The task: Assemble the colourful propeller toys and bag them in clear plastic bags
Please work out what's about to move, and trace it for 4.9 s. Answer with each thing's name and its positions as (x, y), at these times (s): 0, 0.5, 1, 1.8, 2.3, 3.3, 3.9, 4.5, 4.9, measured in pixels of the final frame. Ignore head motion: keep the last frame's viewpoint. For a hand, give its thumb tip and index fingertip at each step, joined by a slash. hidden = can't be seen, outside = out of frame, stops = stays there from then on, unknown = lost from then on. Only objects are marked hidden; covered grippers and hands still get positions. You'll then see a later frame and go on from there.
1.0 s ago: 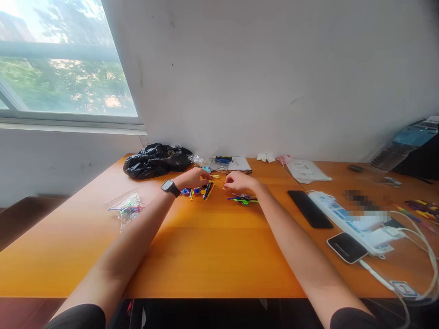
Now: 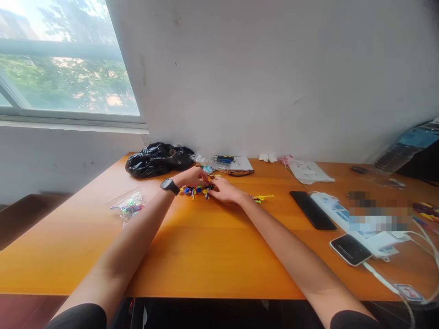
red propeller toy stick: hidden hidden hidden (229, 186) (228, 184) (226, 178) (229, 173) (237, 187) (237, 187)
left hand: (206, 184)/(208, 184) (204, 183)/(206, 183) (197, 179)/(199, 179) (192, 183)/(190, 182) (193, 179)/(194, 179) (215, 179)/(217, 175) (226, 182)/(228, 179) (221, 185)/(220, 187) (221, 186)/(223, 185)
right hand: (207, 191)/(206, 188) (206, 195)/(205, 186) (208, 196)/(206, 186) (199, 198)/(198, 182) (211, 186)/(210, 179) (225, 178)/(225, 177) (228, 179)/(228, 179) (241, 196)/(242, 193) (239, 200)/(241, 196)

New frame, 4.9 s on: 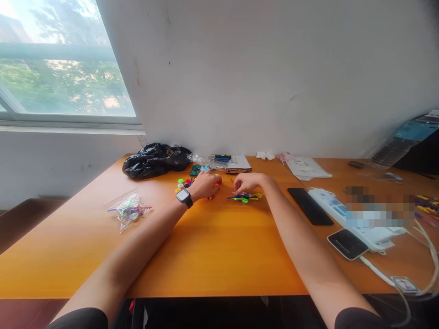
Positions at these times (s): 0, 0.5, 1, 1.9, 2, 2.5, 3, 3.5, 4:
white propeller toy stick: (239, 191) (238, 175) (224, 166) (226, 181) stops
black propeller toy stick: hidden (246, 196) (246, 196) (246, 196) (246, 196) (246, 196) (246, 191) (230, 170) (222, 165)
left hand: (219, 185)/(221, 184) (221, 175)/(225, 172) (225, 169)/(224, 167) (223, 193)/(221, 191) (222, 192)/(221, 190) (219, 188)/(221, 189) (218, 186)/(220, 183) (230, 171)/(229, 168) (225, 170)/(222, 165)
right hand: (237, 198)/(239, 194) (233, 171)/(236, 172) (222, 164)/(224, 165) (229, 180)/(226, 177) (231, 181)/(227, 178) (242, 191)/(239, 191) (240, 191)/(239, 190) (226, 158)/(228, 158) (221, 165)/(222, 163)

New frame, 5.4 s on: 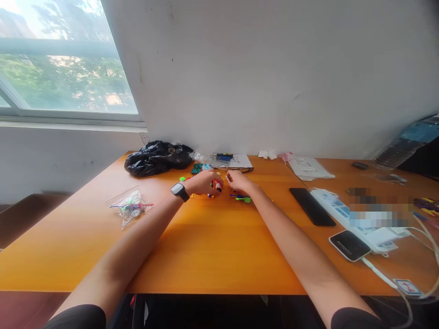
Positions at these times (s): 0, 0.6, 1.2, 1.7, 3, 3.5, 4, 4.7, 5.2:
green propeller toy stick: (246, 199) (246, 199) (246, 199) (246, 199) (246, 199) (246, 199) (246, 199) (248, 199) (235, 166)
blue propeller toy stick: (239, 196) (239, 196) (238, 195) (232, 177) (231, 171) (229, 166) (232, 183) stops
left hand: (218, 193)/(222, 189) (218, 187)/(218, 186) (218, 187)/(219, 188) (215, 187)/(219, 186) (213, 186)/(220, 186) (231, 173)/(230, 168) (229, 184)/(229, 183) (226, 184)/(229, 181) (231, 164)/(233, 166)
right hand: (229, 186)/(227, 181) (244, 194)/(240, 193) (242, 198)/(241, 196) (234, 184)/(237, 182) (233, 179)/(235, 175) (227, 172)/(230, 169) (236, 180)/(238, 181) (246, 208)/(244, 198) (231, 166)/(236, 166)

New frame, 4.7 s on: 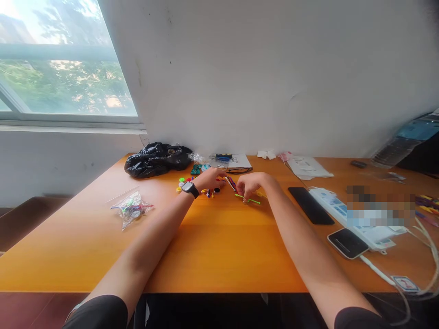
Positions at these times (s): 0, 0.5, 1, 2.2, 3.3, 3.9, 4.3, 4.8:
green propeller toy stick: (247, 198) (234, 166) (231, 164) (233, 184) (233, 184) hidden hidden hidden
yellow propeller toy stick: (260, 194) (260, 194) (260, 194) (260, 193) (230, 175) (230, 184) hidden hidden
left hand: (225, 184)/(228, 181) (230, 165)/(231, 166) (231, 166)/(231, 164) (224, 191)/(228, 190) (227, 183)/(226, 179) (223, 196)/(225, 194) (224, 195)/(228, 194) (226, 194)/(229, 188)
right hand: (244, 208)/(243, 198) (230, 167)/(234, 167) (227, 162)/(230, 160) (258, 201)/(260, 192) (226, 175)/(229, 176) (227, 181)/(227, 177) (227, 184)/(225, 181) (229, 187)/(226, 181)

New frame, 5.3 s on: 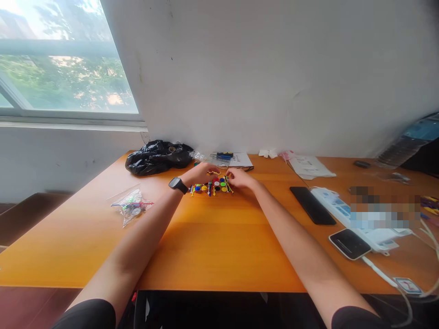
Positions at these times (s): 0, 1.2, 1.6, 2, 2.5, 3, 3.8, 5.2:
clear plastic bag: (131, 206) (131, 206) (151, 196) (170, 187) (240, 198) (267, 179) (270, 161) hidden
white propeller toy stick: hidden hidden hidden hidden (254, 213) (255, 199) (256, 178) (256, 178)
yellow propeller toy stick: hidden hidden hidden hidden hidden (266, 176) (253, 191) hidden
green propeller toy stick: hidden hidden hidden (171, 191) (240, 193) (260, 190) (253, 194) hidden
blue propeller toy stick: hidden hidden hidden (167, 196) (238, 203) (266, 185) (276, 205) (276, 205)
left hand: (218, 176)/(219, 174) (182, 157)/(183, 154) unknown
right hand: (228, 181)/(226, 177) (230, 180)/(227, 174) (236, 172)/(234, 169) (211, 194)/(208, 182) (252, 202)/(248, 197) (278, 163)/(276, 165) (277, 143)/(279, 145) (245, 187)/(242, 184)

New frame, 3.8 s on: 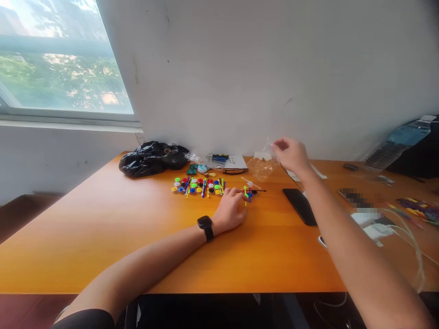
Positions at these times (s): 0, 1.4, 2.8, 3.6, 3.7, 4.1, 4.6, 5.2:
white propeller toy stick: (250, 184) (250, 184) (242, 168) (236, 175) (237, 174) (243, 182) stops
yellow propeller toy stick: (246, 194) hidden (257, 195) stops
green propeller toy stick: (246, 196) hidden (263, 204) stops
left hand: (245, 208)/(249, 203) (253, 221)/(263, 209) (244, 173)/(244, 167) (234, 176)/(234, 173) (234, 177)/(233, 176) (234, 184)/(235, 182) (231, 182)/(233, 177) (244, 169)/(243, 167)
right hand: (270, 146)/(273, 148) (240, 189)/(237, 186) (238, 161)/(243, 165) (231, 175)/(235, 174) (233, 176)/(238, 176) (244, 180)/(244, 177) (255, 183)/(258, 179) (239, 168)/(239, 166)

